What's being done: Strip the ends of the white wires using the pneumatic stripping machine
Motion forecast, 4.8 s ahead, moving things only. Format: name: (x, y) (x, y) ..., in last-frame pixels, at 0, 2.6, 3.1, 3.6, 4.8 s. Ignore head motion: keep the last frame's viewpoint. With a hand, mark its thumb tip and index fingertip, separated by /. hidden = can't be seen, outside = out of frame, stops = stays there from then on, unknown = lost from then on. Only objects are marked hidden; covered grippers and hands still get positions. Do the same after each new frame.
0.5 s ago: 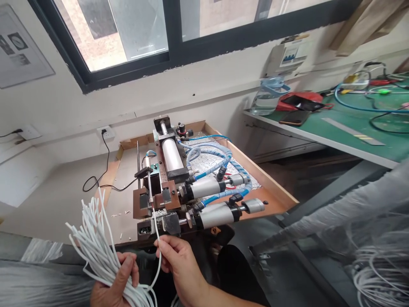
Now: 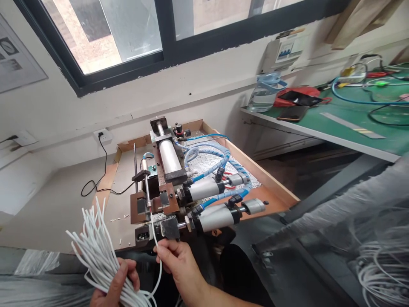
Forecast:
bundle of white wires: (107, 269) (114, 286) (118, 281) (123, 277) (122, 277)
single white wire: hidden (166, 267) (162, 259) (170, 257) (172, 256)
single white wire: hidden (132, 258) (140, 259) (150, 261) (160, 254)
left hand: (128, 262)/(123, 262) (138, 280)/(131, 277) unknown
right hand: (157, 247)/(154, 259) (167, 271)/(165, 284) (163, 259)/(162, 273) (148, 270)/(148, 281) (148, 255)/(146, 259)

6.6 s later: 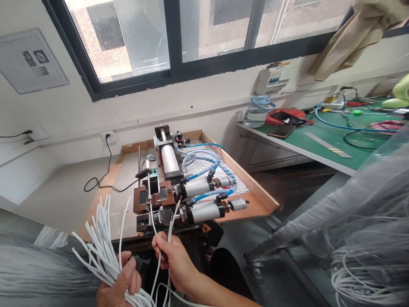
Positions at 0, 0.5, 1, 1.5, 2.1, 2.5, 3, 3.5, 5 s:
bundle of white wires: (111, 266) (127, 289) (142, 306) (130, 301) (130, 303) (130, 300) (118, 273) (109, 243) hidden
single white wire: (169, 239) (174, 305) outside outside outside outside hidden hidden hidden
single white wire: (170, 234) (172, 297) hidden hidden hidden hidden hidden hidden hidden
single white wire: (156, 237) outside outside outside outside (167, 306) hidden hidden hidden
left hand: (135, 257)/(131, 256) (147, 277)/(144, 265) (166, 301)/(163, 291) (154, 294)/(149, 286) (155, 296)/(150, 287) (153, 294)/(150, 286) (141, 262)/(138, 255) (131, 235)/(129, 233) unknown
right hand: (157, 235)/(155, 247) (163, 300)/outside (176, 304)/outside outside outside outside unknown

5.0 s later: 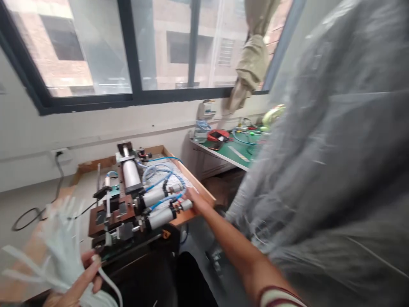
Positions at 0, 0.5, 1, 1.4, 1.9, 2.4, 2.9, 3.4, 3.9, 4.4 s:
bundle of white wires: hidden hidden outside (58, 303) (61, 288) (70, 286) (75, 298) (71, 295) (72, 288) (75, 283)
single white wire: hidden hidden outside (113, 274) (114, 251) (115, 253) (131, 268) (130, 265) (135, 258) (137, 253)
single white wire: hidden hidden hidden hidden (77, 251) (89, 248) (115, 261) (115, 257) (115, 262) (120, 256)

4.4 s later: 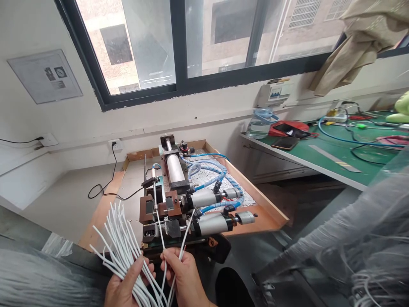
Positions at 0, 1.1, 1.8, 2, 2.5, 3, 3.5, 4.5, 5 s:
bundle of white wires: (127, 259) (129, 260) (130, 262) (130, 262) (129, 262) (126, 265) (129, 268) (129, 272) (135, 278)
small bunch of stripped white wires: hidden (178, 257) (176, 255) (176, 252) (176, 261) (170, 258) (178, 261) (182, 269) (174, 270)
left hand: (144, 257)/(140, 255) (147, 256)/(143, 253) (147, 260)/(146, 258) (148, 260)/(144, 256) (142, 259)/(142, 255) (146, 261)/(144, 260) (148, 264)/(145, 263) (143, 265)/(141, 263) (148, 274)/(147, 270)
right hand: (163, 248)/(161, 259) (161, 252)/(162, 264) (160, 249)/(158, 256) (162, 245)/(161, 255) (158, 251)/(157, 261) (157, 245)/(155, 254) (163, 251)/(162, 263) (163, 264)/(164, 276) (153, 266)/(153, 272)

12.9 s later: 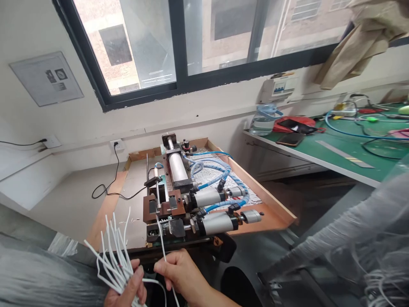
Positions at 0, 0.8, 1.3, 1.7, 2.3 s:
bundle of white wires: (121, 276) (119, 297) (114, 300) (108, 289) (126, 288)
single white wire: (165, 258) outside outside hidden hidden
left hand: (140, 264)/(137, 260) (136, 280)/(137, 277) (132, 283)/(132, 288) (120, 272)/(124, 270) (143, 271)/(141, 264)
right hand: (156, 267)/(161, 283) outside outside unknown

